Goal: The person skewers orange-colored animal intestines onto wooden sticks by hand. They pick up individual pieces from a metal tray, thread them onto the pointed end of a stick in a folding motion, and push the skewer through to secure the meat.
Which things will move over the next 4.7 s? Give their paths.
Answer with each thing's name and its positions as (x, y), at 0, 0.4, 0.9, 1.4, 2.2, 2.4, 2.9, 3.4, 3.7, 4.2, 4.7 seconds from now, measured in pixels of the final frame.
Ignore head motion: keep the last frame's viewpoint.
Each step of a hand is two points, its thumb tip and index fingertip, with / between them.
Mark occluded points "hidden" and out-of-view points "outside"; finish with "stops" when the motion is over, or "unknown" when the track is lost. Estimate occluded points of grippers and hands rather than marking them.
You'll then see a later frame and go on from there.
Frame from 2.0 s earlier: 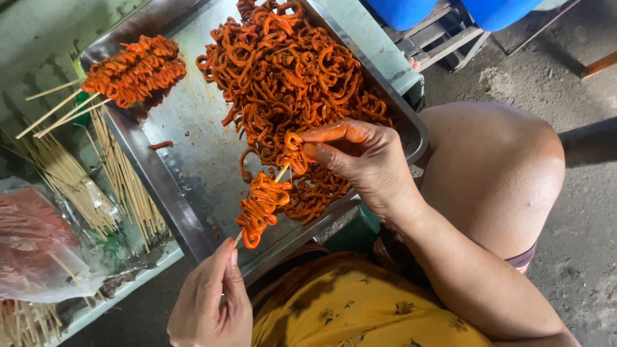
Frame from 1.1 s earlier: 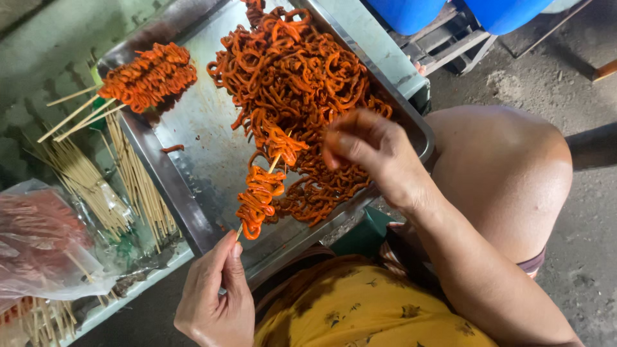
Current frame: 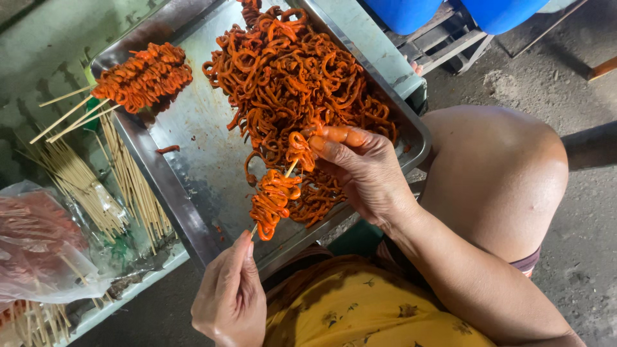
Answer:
wooden skewer threaded with orange intestines: (277, 192) (275, 193) (277, 194) (281, 191) (284, 190) (286, 189) (281, 190) (285, 190) (285, 188) (289, 187) (287, 183)
left hand: (250, 245)/(241, 232) (247, 246)/(236, 232) (245, 245)/(236, 234) (254, 240)/(249, 230) (257, 243)/(248, 232) (257, 245)/(247, 234) (256, 245)/(246, 234) (256, 243)/(247, 232) (258, 242)/(249, 232) (262, 236)/(253, 228) (260, 231)/(261, 222)
right hand: (329, 144)/(324, 133) (325, 151)/(318, 136) (328, 151)/(318, 139) (335, 136)/(327, 126) (328, 140)/(325, 127) (329, 146)/(330, 127) (324, 153)/(320, 132) (324, 138)/(302, 130) (316, 152)/(299, 150) (303, 185)/(293, 162) (315, 176)/(306, 126)

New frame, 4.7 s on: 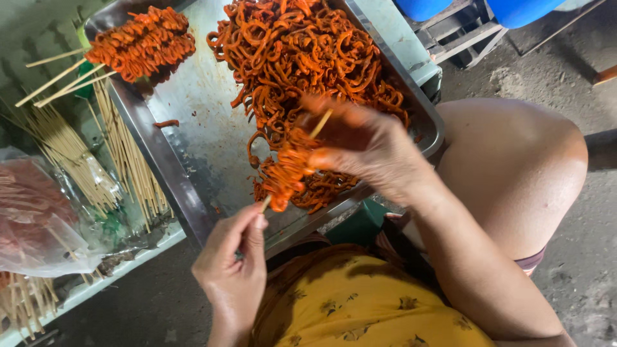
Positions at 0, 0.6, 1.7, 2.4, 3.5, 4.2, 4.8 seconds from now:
wooden skewer threaded with orange intestines: (290, 168) (198, 139) (211, 138) stops
left hand: (259, 217)/(260, 207) (204, 199)/(197, 189) (211, 201)/(208, 191) stops
right hand: (323, 161)/(315, 108) (353, 138)/(344, 122) (344, 135)/(324, 125) (280, 196)/(270, 179) (345, 144)/(346, 129) (322, 142)/(310, 124) (346, 138)/(351, 124)

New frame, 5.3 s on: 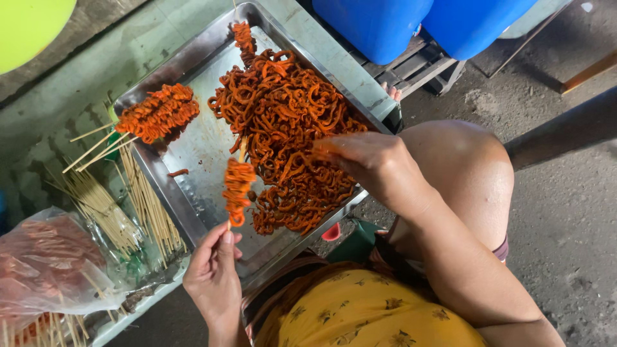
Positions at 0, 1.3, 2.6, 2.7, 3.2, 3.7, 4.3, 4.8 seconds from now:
wooden skewer threaded with orange intestines: (237, 183) (271, 204) (251, 203) (247, 206) (269, 208) (269, 205) (257, 202) (269, 202)
long orange intestine strand: (323, 152) (308, 168) (289, 167) (290, 165) (301, 168) (301, 168) (289, 166) (297, 167)
left hand: (230, 238)/(225, 225) (239, 256)/(232, 241) (220, 254)/(211, 246) (218, 257)/(207, 248) (238, 254)/(230, 244) (238, 253)/(230, 240) (225, 252)/(218, 243) (234, 250)/(227, 240)
right hand: (330, 158)/(321, 137) (311, 157)/(298, 162) (308, 179)/(306, 170) (315, 168)/(311, 162) (316, 151)/(311, 144) (318, 157)/(311, 148) (311, 163)/(294, 151) (315, 155)/(306, 148)

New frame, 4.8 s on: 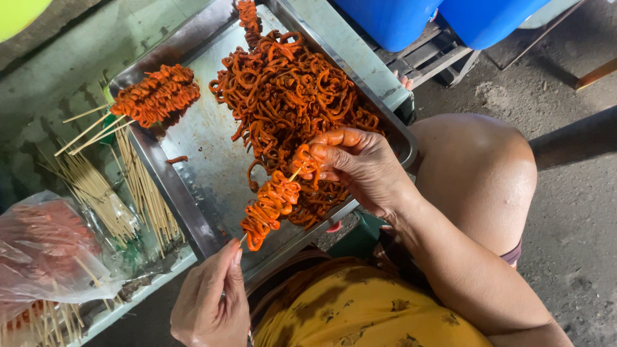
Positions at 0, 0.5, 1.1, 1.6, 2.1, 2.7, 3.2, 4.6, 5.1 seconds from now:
wooden skewer threaded with orange intestines: (274, 200) (273, 201) (279, 204) (260, 197) (276, 195) (276, 195) (269, 194) (257, 194) (276, 192)
long orange intestine strand: (306, 163) (304, 163) (300, 176) (289, 173) (305, 164) (305, 168) (296, 161) (288, 162) (309, 155)
left hand: (236, 251)/(229, 241) (237, 253)/(230, 241) (245, 262)/(240, 245) (223, 249)/(216, 240) (240, 247)/(231, 237) (238, 248)/(228, 236) (232, 248)/(223, 236) (220, 246)/(212, 237) (238, 245)/(229, 236)
right hand: (326, 151)/(316, 143) (322, 156)/(318, 144) (317, 168)/(313, 159) (309, 188)/(303, 176) (326, 149)/(327, 140) (327, 152)/(319, 143) (320, 150)/(307, 140) (314, 180)/(313, 168) (330, 143)/(327, 133)

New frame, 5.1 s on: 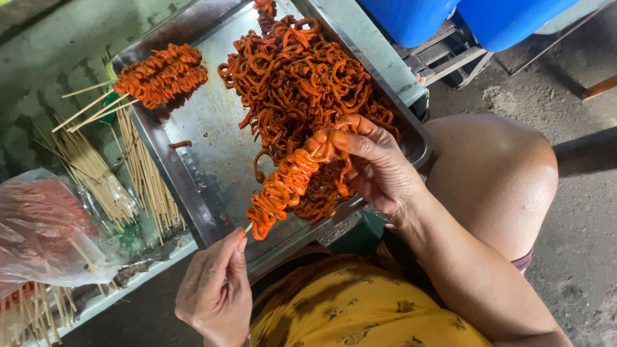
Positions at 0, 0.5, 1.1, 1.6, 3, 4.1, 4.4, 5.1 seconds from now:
wooden skewer threaded with orange intestines: (285, 185) (290, 182) (288, 178) (288, 179) (297, 167) (311, 163) (309, 164) (307, 167)
left hand: (242, 239)/(234, 229) (246, 235)/(235, 225) (245, 236)/(238, 227) (244, 232)/(236, 225) (263, 220)/(256, 210) (281, 226)/(276, 214) (277, 223)/(270, 215) (275, 226)/(271, 215)
right hand: (344, 137)/(341, 125) (341, 141)/(335, 131) (343, 132)/(329, 124) (341, 139)/(330, 130) (314, 190)/(312, 169) (298, 201)/(290, 180) (311, 186)/(299, 166) (307, 188)/(300, 166)

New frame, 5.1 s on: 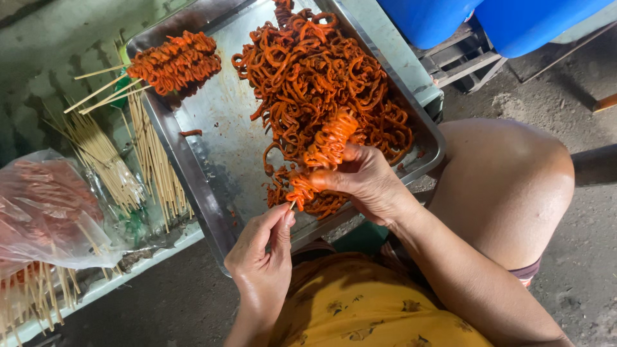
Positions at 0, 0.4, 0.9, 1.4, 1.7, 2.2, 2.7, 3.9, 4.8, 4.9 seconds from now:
wooden skewer threaded with orange intestines: (321, 159) (319, 164) (319, 164) (317, 165) (313, 166) (316, 169) (316, 175) (307, 176) (294, 179) (294, 178)
left hand: (287, 215)/(283, 205) (288, 215)/(283, 207) (286, 215)/(283, 206) (286, 217)/(282, 207) (281, 217)/(278, 207) (281, 223)/(278, 212) (283, 226)/(279, 214) (272, 229)/(267, 218) (245, 221)/(242, 206) (247, 220)/(246, 206)
right hand: (321, 179)/(315, 158) (329, 157)/(327, 150) (338, 146)/(333, 140) (332, 151)/(328, 144) (330, 165)/(324, 157) (353, 131)/(349, 127) (343, 143)/(337, 135) (354, 134)/(346, 129) (341, 154)/(331, 150) (338, 154)/(328, 152)

